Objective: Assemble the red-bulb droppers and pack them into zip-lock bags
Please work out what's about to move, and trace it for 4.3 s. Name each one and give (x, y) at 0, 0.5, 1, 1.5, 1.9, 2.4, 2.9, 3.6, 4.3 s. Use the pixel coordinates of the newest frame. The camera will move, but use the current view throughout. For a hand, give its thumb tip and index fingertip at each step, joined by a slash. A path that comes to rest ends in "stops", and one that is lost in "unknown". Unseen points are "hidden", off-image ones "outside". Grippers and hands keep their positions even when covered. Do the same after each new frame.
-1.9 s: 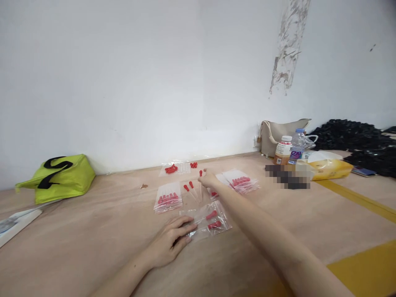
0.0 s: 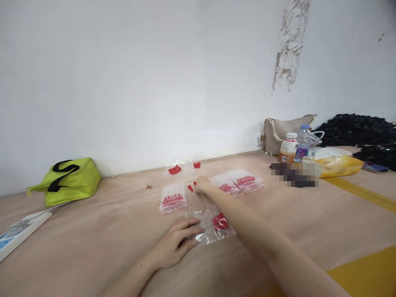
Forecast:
red-bulb dropper: (197, 187) (244, 190) (236, 199) (227, 209) (213, 218) stops
red-bulb dropper: (194, 194) (194, 194) (194, 194) (194, 194) (194, 194) (194, 194) (216, 178) (232, 200) (215, 214)
left hand: (196, 242)/(205, 230) (196, 239)/(204, 224) (196, 239)/(204, 223) (195, 240)/(202, 220) stops
right hand: (193, 188)/(194, 186) (245, 184)/(248, 175) (236, 196)/(244, 189) (233, 205)/(237, 203) (229, 210)/(225, 206) (201, 194)/(201, 193) (216, 176)/(216, 165) (235, 194)/(239, 193) (226, 210)/(220, 209)

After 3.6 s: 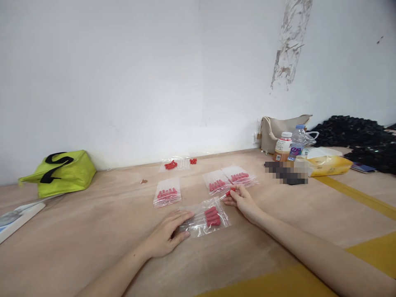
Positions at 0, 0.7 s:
red-bulb dropper: (225, 196) (208, 208)
right hand: (229, 190)/(232, 189) (219, 205)/(213, 204)

